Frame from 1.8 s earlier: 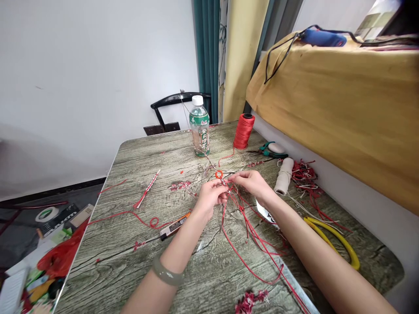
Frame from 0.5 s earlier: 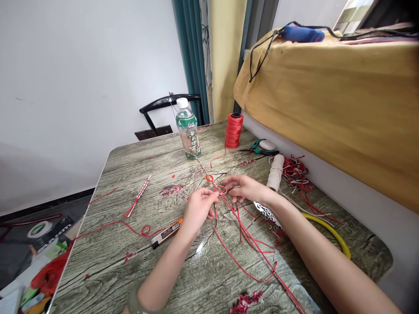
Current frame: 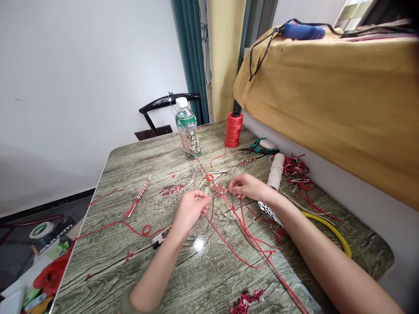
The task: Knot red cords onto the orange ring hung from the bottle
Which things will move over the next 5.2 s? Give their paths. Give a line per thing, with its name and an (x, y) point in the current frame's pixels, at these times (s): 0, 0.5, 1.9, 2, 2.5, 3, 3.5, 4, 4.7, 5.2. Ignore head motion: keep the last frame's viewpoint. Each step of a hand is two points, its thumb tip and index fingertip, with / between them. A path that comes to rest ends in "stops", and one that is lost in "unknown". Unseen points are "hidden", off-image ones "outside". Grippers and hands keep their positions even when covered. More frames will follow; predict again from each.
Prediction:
left hand: (213, 197)/(210, 200) (204, 199)/(201, 202) (215, 191)/(213, 183) (218, 191)/(217, 187) (220, 192)/(221, 191) (219, 197)/(218, 185) (230, 202)/(221, 186) (240, 210)/(235, 201) (223, 189)/(224, 197) (221, 186)/(223, 188)
right hand: (231, 191)/(230, 192) (234, 184)/(233, 188) (229, 188)/(220, 182) (230, 189)/(218, 179) (225, 192)/(219, 192) (231, 191)/(225, 191) (227, 194)/(221, 196) (224, 199)/(226, 206) (224, 207)/(224, 215) (223, 203)/(220, 213)

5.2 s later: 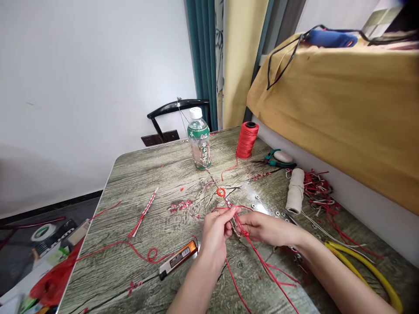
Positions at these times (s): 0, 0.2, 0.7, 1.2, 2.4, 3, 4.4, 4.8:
left hand: (238, 208)/(239, 209) (239, 207)/(239, 208) (238, 211)/(239, 208) (232, 206)/(235, 204) (239, 214)/(238, 211) (234, 213)/(233, 209) (233, 207)/(232, 213) (228, 206)/(228, 213)
right hand: (241, 230)/(237, 241) (241, 230)/(240, 242) (240, 230)/(240, 240) (238, 237)/(238, 235) (247, 223)/(242, 221) (248, 210)/(237, 206) (241, 201)/(241, 206) (243, 199)/(243, 204)

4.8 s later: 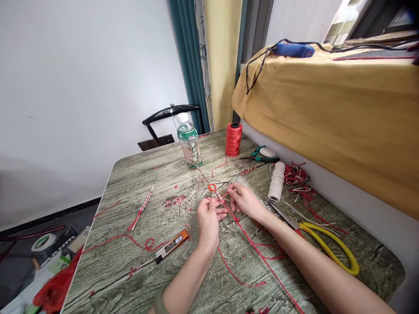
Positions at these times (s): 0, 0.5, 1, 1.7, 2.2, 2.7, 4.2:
left hand: (215, 197)/(216, 203) (213, 197)/(214, 202) (213, 197)/(214, 202) (227, 203)/(219, 197) (226, 203)/(229, 203) (226, 198)/(225, 209) (225, 197)/(225, 199)
right hand: (228, 190)/(229, 195) (230, 189)/(230, 194) (231, 188)/(232, 193) (228, 203)/(223, 206) (224, 201)/(229, 210) (227, 211)/(232, 220) (225, 210)/(221, 207)

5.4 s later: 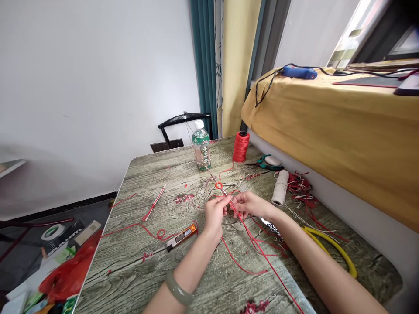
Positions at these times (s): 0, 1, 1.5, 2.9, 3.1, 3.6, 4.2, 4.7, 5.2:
left hand: (233, 197)/(232, 200) (235, 198)/(233, 202) (235, 196)/(233, 201) (234, 200)/(232, 203) (234, 200)/(233, 202) (234, 199)/(233, 200) (234, 199)/(233, 201) (232, 200)/(230, 206) (230, 199)/(227, 208)

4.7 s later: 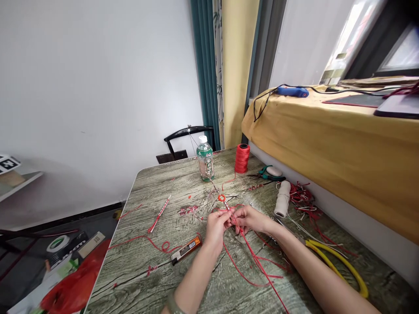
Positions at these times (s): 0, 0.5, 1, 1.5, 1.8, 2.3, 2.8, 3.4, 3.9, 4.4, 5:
right hand: (231, 223)/(231, 228) (230, 222)/(232, 230) (229, 222)/(233, 231) (232, 225)/(232, 234) stops

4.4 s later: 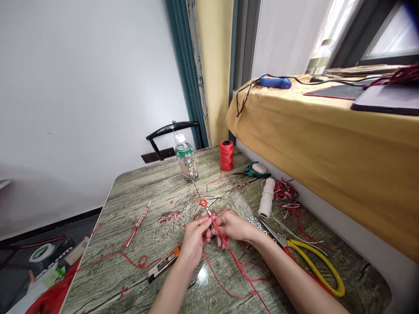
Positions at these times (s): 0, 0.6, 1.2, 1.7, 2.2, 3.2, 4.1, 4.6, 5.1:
scissors with yellow and red handles: (302, 253) (302, 253) (302, 253) (302, 253) (285, 246) (272, 204) (278, 204) stops
right hand: (208, 233)/(210, 241) (209, 232)/(212, 240) (231, 212)/(228, 209) (277, 246)/(272, 221) (290, 244)/(284, 224) (267, 198)/(262, 190) (271, 250)/(260, 224) (272, 262)/(268, 229) (268, 240)/(261, 217)

